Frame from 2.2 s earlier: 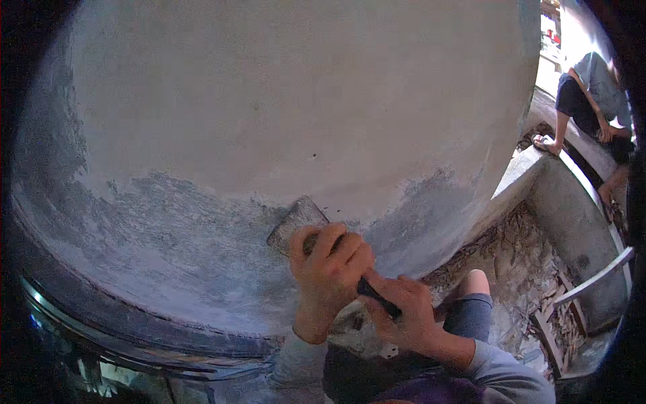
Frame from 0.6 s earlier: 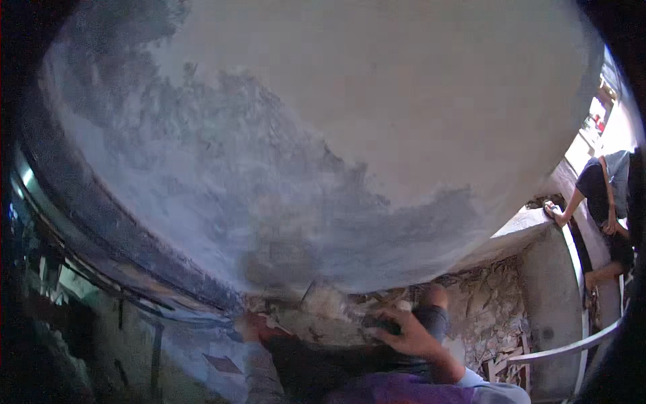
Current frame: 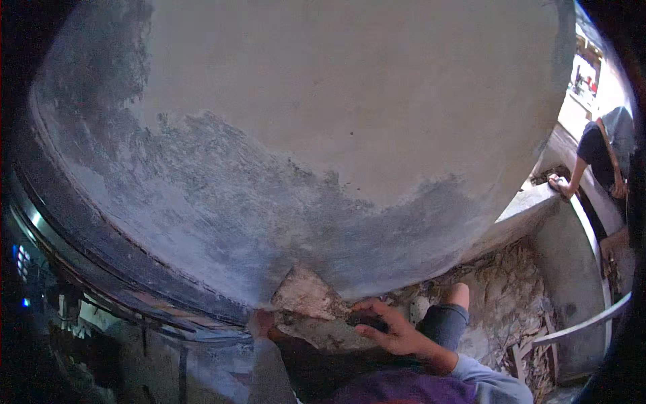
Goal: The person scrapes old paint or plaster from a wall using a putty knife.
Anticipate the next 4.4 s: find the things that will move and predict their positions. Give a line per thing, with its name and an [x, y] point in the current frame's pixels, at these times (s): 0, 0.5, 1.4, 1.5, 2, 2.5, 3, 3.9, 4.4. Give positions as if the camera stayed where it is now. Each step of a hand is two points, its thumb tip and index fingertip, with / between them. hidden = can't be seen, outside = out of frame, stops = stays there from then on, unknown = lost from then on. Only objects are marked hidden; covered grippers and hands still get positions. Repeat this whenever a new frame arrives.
putty knife with black handle: [331, 308] [481, 290] [319, 240] [315, 240] [323, 242] [329, 242] [334, 240] [344, 241] [340, 239]
left hand: [275, 313]/[268, 315] [285, 314]/[291, 291] [327, 242]/[339, 233] [324, 241]/[337, 232] [337, 242]/[338, 241] [355, 240]/[353, 241] [360, 232]/[354, 237] [367, 229]/[361, 234] [369, 226]/[363, 231]
right hand: [362, 329]/[358, 307] [475, 313]/[461, 289] [314, 281]/[306, 277] [312, 282]/[305, 275] [317, 296]/[341, 258] [332, 296]/[351, 257] [333, 291]/[350, 253] [349, 286]/[362, 249] [360, 289]/[360, 253]

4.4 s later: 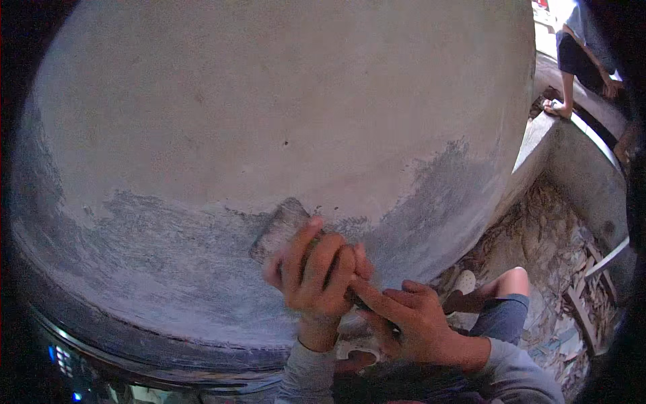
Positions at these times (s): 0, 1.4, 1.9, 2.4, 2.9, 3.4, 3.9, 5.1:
putty knife with black handle: [325, 273] [327, 265] [333, 265] [332, 265] [315, 235] [352, 264] [343, 267] [341, 262]
left hand: [355, 246]/[351, 254] [355, 236]/[349, 245] [356, 235]/[351, 243] [353, 228]/[350, 238] [341, 210]/[336, 212] [360, 238]/[351, 241] [364, 239]/[358, 250] [363, 230]/[355, 241]
right hand: [374, 319]/[357, 281] [368, 319]/[355, 269] [371, 317]/[358, 270] [362, 303]/[349, 264] [353, 282]/[340, 238] [389, 306]/[381, 262] [383, 316]/[373, 277] [382, 302]/[368, 266]

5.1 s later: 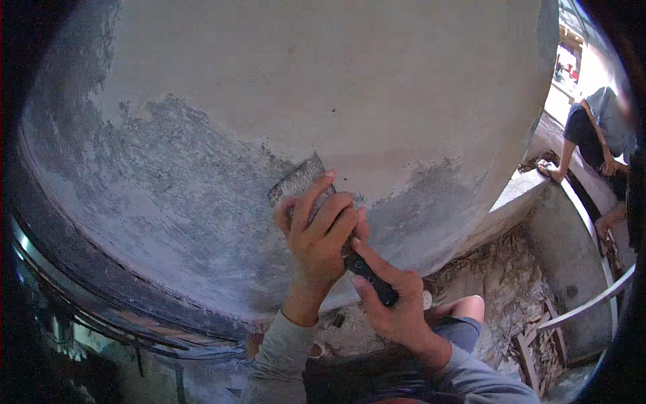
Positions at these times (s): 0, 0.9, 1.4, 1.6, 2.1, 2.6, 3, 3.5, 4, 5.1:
putty knife with black handle: [333, 232] [332, 234] [370, 283] [352, 248] [300, 239] [301, 243] [307, 243] [306, 238] [305, 230] [316, 231]
left hand: [358, 210]/[349, 217] [349, 211]/[345, 208] [223, 304]/[227, 298] [223, 294]/[220, 281] [305, 246]/[317, 227] [319, 230]/[324, 218] [330, 231]/[330, 223] [338, 227]/[335, 214] [340, 227]/[340, 211] [350, 225]/[345, 206]
right hand: [358, 277]/[356, 240] [357, 285]/[354, 241] [396, 315]/[389, 285] [370, 301]/[370, 260] [307, 298]/[316, 249] [319, 292]/[329, 248] [328, 290]/[333, 253] [326, 291]/[336, 244] [329, 294]/[337, 245] [334, 311]/[344, 241]

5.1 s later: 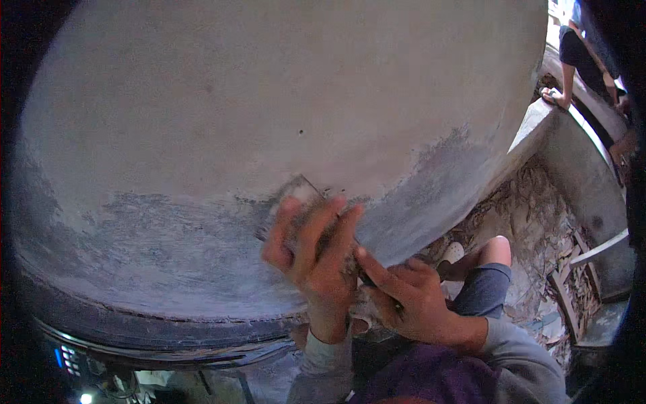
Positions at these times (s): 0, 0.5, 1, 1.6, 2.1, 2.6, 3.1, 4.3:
putty knife with black handle: [329, 247] [325, 242] [329, 245] [346, 240] [338, 227] [333, 219] [361, 256] [358, 250]
left hand: [365, 236]/[354, 214] [363, 229]/[354, 209] [357, 226]/[352, 206] [371, 225]/[367, 201] [365, 220]/[361, 197] [358, 206]/[352, 176] [368, 237]/[370, 219] [376, 241]/[372, 234]
right hand: [368, 316]/[362, 252] [375, 290]/[361, 247] [375, 288]/[361, 248] [386, 284]/[371, 243] [380, 275]/[366, 233] [373, 260]/[359, 219] [390, 288]/[378, 253] [384, 286]/[372, 254]

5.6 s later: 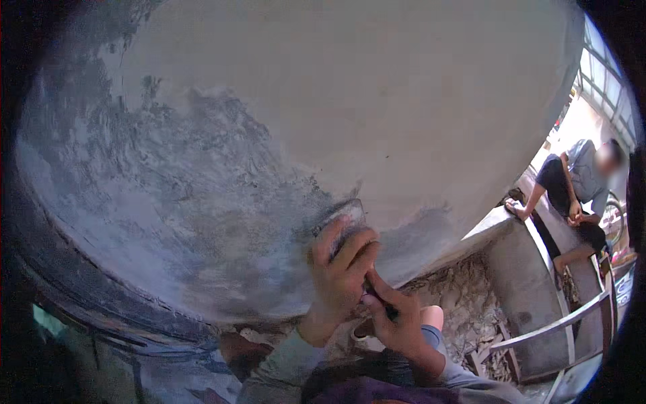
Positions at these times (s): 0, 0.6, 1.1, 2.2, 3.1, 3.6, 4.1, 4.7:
putty knife with black handle: [357, 265] [356, 264] [407, 285] [382, 306] [342, 280] [339, 273] stops
left hand: [376, 253]/[378, 242] [357, 256]/[363, 243] [345, 236]/[352, 200] [317, 220]/[243, 166] [365, 272]/[369, 259] [371, 259]/[355, 269] [359, 249]/[350, 273] [355, 249]/[353, 266]
right hand: [365, 297]/[369, 266] [367, 296]/[374, 263] [404, 311]/[414, 288] [392, 335]/[397, 306] [357, 323]/[364, 278] [356, 319]/[358, 282] [362, 312]/[356, 282] [360, 308]/[353, 281]

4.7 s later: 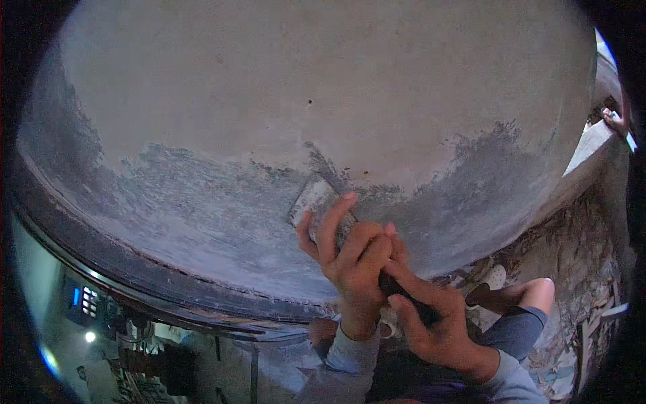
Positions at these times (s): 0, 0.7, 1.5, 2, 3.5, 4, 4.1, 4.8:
putty knife with black handle: [361, 252] [365, 252] [361, 245] [366, 245] [376, 240] [377, 242] [384, 250] [351, 236]
left hand: [387, 223]/[387, 246] [392, 234]/[391, 244] [393, 231]/[388, 236] [398, 232]/[387, 239] [407, 240]/[394, 238] [408, 244]/[396, 240] [408, 247]/[397, 243] [381, 238]/[369, 236]
right hand: [396, 300]/[387, 265] [395, 302]/[391, 264] [399, 296]/[391, 254] [401, 297]/[392, 257] [404, 291]/[407, 247] [412, 298]/[411, 262] [414, 302]/[411, 266] [392, 291]/[387, 252]

